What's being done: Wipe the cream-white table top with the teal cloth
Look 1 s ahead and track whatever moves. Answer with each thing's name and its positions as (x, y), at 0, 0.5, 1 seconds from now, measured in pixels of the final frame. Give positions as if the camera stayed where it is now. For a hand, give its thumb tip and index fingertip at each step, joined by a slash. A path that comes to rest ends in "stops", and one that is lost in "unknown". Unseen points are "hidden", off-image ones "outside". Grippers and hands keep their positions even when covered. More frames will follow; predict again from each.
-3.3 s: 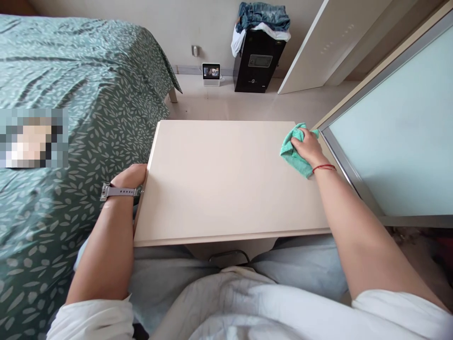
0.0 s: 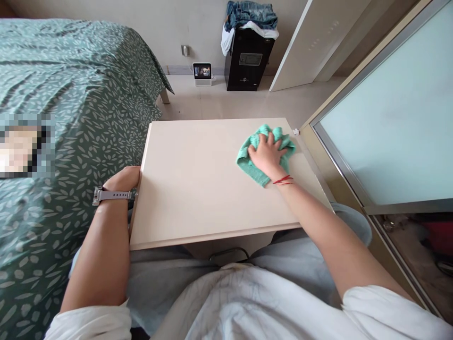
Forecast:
teal cloth: (263, 154) (172, 168) (188, 167)
right hand: (251, 146)/(255, 138) (157, 170)/(152, 155) (171, 178)/(164, 155)

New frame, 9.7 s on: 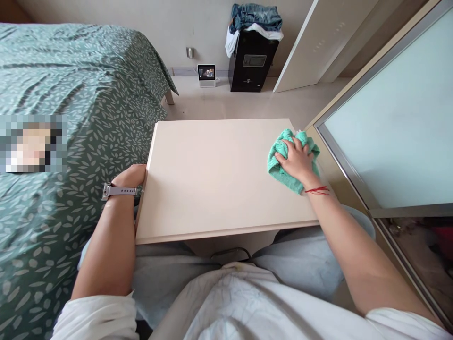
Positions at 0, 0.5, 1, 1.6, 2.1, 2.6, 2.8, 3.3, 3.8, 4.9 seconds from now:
teal cloth: (292, 160) (192, 171) (199, 155) (290, 146) (211, 161) (168, 147) (208, 136) (285, 134) (273, 128) (174, 152)
right hand: (275, 154)/(278, 142) (173, 178)/(167, 158) (183, 158)/(176, 142) (278, 139)/(280, 129) (193, 164)/(190, 146) (148, 151)/(147, 137) (191, 135)/(190, 122) (274, 128)/(276, 119) (259, 118)/(263, 117) (150, 156)/(154, 145)

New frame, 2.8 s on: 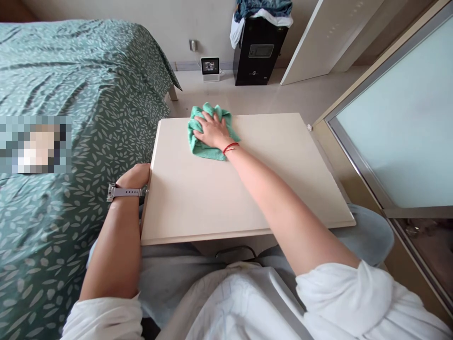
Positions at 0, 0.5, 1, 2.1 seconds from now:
teal cloth: (212, 132) (294, 129) (280, 122) (178, 150)
right hand: (195, 132)/(193, 118) (282, 123)/(284, 113) (265, 113)/(270, 111) (154, 155)/(157, 143)

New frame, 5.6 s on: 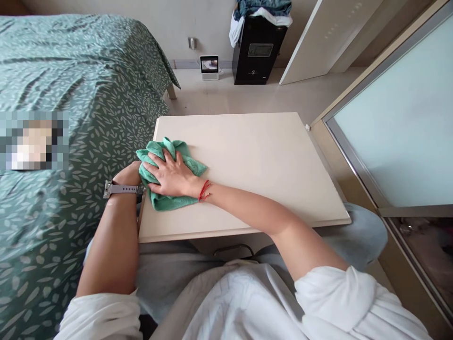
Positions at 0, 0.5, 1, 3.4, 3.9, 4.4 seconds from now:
teal cloth: (170, 174) (231, 157) (308, 164) (232, 174) (170, 198) (243, 177)
right hand: (151, 185)/(143, 166) (214, 162)/(208, 144) (292, 152)/(299, 143) (211, 172)/(215, 153) (143, 212)/(142, 185) (225, 182)/(220, 160)

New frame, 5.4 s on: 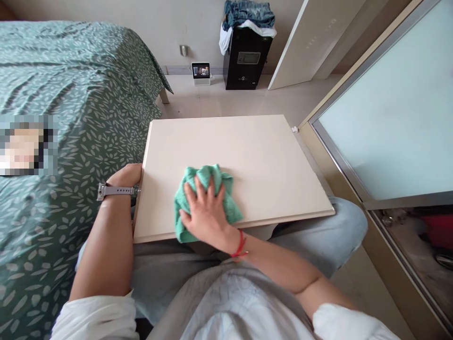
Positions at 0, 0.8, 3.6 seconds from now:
teal cloth: (205, 202) (248, 205) (250, 128)
right hand: (180, 208)/(183, 184) (226, 216)/(221, 192) (234, 128)/(234, 116)

